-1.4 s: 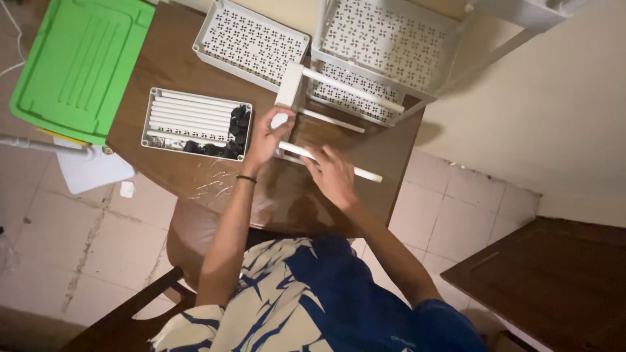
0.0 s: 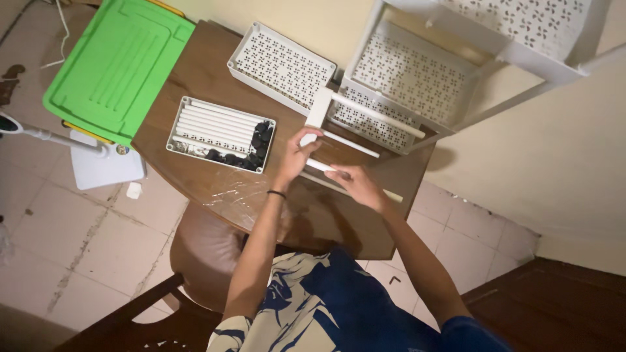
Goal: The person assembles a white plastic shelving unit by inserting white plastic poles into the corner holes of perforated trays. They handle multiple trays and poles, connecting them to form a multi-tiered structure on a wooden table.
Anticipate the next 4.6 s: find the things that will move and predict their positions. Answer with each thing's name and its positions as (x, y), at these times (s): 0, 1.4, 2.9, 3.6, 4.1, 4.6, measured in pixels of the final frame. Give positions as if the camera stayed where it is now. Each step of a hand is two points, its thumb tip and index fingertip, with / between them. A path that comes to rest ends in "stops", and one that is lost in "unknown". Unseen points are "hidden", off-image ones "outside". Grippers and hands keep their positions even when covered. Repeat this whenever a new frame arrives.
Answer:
white perforated tray with four poles: (319, 125) (314, 122) (300, 114) (295, 111) (295, 109) (300, 111)
left hand: (318, 144)/(321, 137) (309, 142)/(313, 133) (297, 131)/(301, 122) (294, 133)/(297, 129) (296, 134)/(299, 130) (296, 131)/(293, 116)
right hand: (327, 174)/(328, 165) (315, 172)/(323, 166) (301, 160)/(310, 155) (296, 163)/(304, 159) (300, 161)/(314, 157) (308, 162)/(314, 156)

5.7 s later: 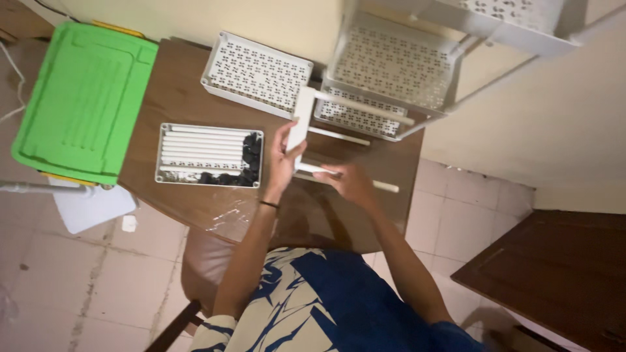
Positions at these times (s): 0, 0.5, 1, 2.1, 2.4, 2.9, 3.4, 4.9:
white perforated tray with four poles: (302, 125) (283, 126) (288, 128) (299, 125) (301, 148) (294, 172) (293, 177) (342, 167)
left hand: (304, 143)/(295, 122) (284, 149)/(280, 127) (288, 149)/(289, 127) (298, 147)/(291, 123) (300, 181)/(292, 155) (311, 151)/(315, 119) (307, 153)/(319, 136) (295, 149)/(302, 142)
right hand: (316, 176)/(321, 166) (292, 180)/(305, 174) (294, 185)/(307, 181) (329, 179)/(331, 172) (366, 157)/(376, 138) (354, 168)/(355, 152) (357, 173)/(362, 162) (437, 197)/(436, 217)

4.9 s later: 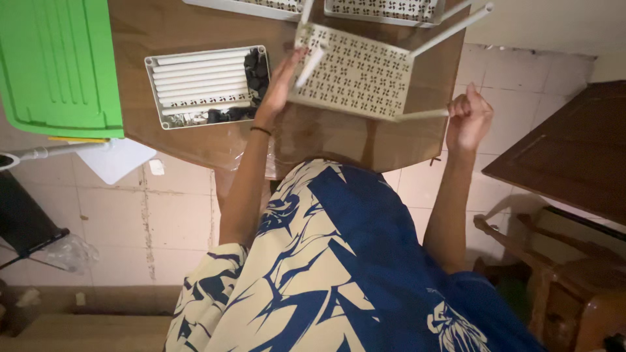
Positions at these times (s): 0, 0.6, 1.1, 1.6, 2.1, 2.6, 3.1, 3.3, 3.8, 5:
white perforated tray with four poles: (352, 72) (364, 67) (360, 77) (383, 89) (428, 94) (474, 93) (521, 91) (551, 90) (597, 58) (357, 59)
white tray of poles and black wheels: (208, 87) (208, 87) (208, 87) (208, 87) (208, 87) (242, 82) (291, 70) (317, 69) (328, 82) (328, 82)
left hand: (294, 61)/(301, 51) (319, 79)/(318, 96) (308, 95)/(301, 109) (302, 93)/(296, 113) (300, 101)/(306, 111) (313, 105)/(312, 101) (357, 101)/(355, 94) (379, 102)/(381, 96) (361, 89)/(351, 71) (266, 101)/(262, 113)
right hand: (472, 88)/(470, 114) (440, 91)/(446, 109) (433, 105)/(445, 105) (407, 139)/(443, 108) (462, 124)/(491, 104) (509, 124)/(541, 112) (549, 129)/(587, 118) (567, 128)/(619, 118) (563, 101)/(620, 94) (428, 145)/(455, 94)

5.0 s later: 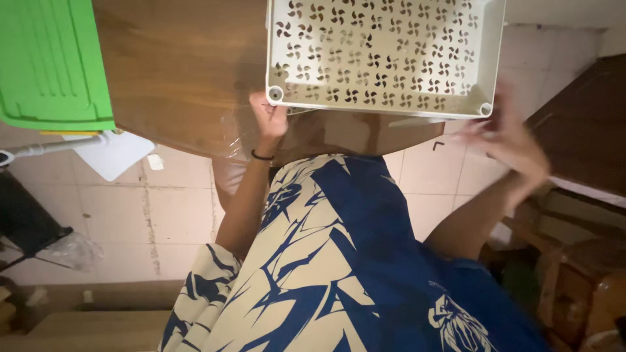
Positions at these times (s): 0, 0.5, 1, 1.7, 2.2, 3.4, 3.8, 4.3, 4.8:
white perforated tray with four poles: (383, 49) (381, 39) (374, 24) (377, 24) (355, 5) (373, 29) (422, 45) (418, 58) (420, 63)
left hand: (284, 97)/(279, 110) (296, 103)/(274, 96) (291, 92)/(270, 86) (266, 87)/(244, 78) (258, 43)/(266, 62) (257, 44)/(261, 65) (253, 49)/(252, 65) (262, 73)/(263, 80) (267, 80)/(269, 82)
right hand: (462, 137)/(487, 83) (438, 100)/(442, 86) (419, 75)/(419, 60) (419, 103)/(423, 84) (402, 86)/(406, 81) (394, 81)/(397, 75) (391, 81)/(396, 75) (393, 80)/(400, 73) (394, 78)/(401, 69)

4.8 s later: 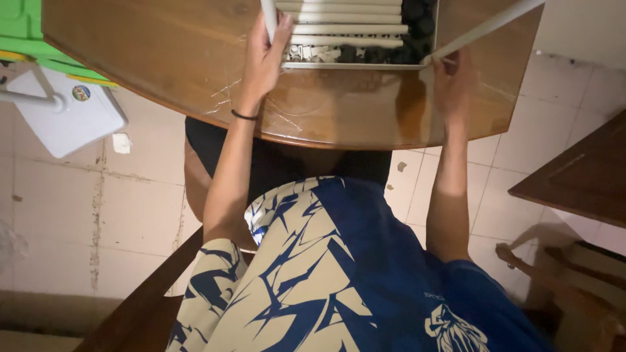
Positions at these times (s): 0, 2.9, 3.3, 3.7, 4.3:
white perforated tray with four poles: (484, 27) outside outside outside outside
right hand: (435, 57)/(445, 46) outside outside outside outside

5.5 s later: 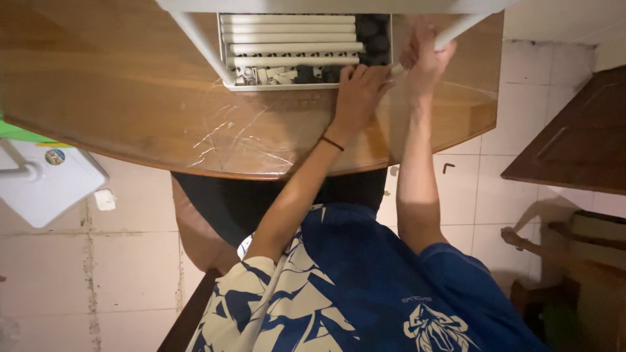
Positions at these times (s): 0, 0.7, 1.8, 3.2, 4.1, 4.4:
white perforated tray with four poles: (342, 5) (470, 20) outside outside outside outside
white tray of poles and black wheels: (306, 47) (306, 47) (277, 55) (283, 50) (272, 33) (278, 33)
left hand: (389, 86)/(388, 68) (391, 84)/(392, 62) (247, 87)/(227, 72) (271, 110)/(267, 88) (250, 29)/(245, 7) unknown
right hand: (423, 25)/(421, 44) (430, 22)/(427, 42) (292, 110)/(284, 86) (255, 67)/(276, 85) (264, 57)/(278, 74) (280, 68)/(287, 87)

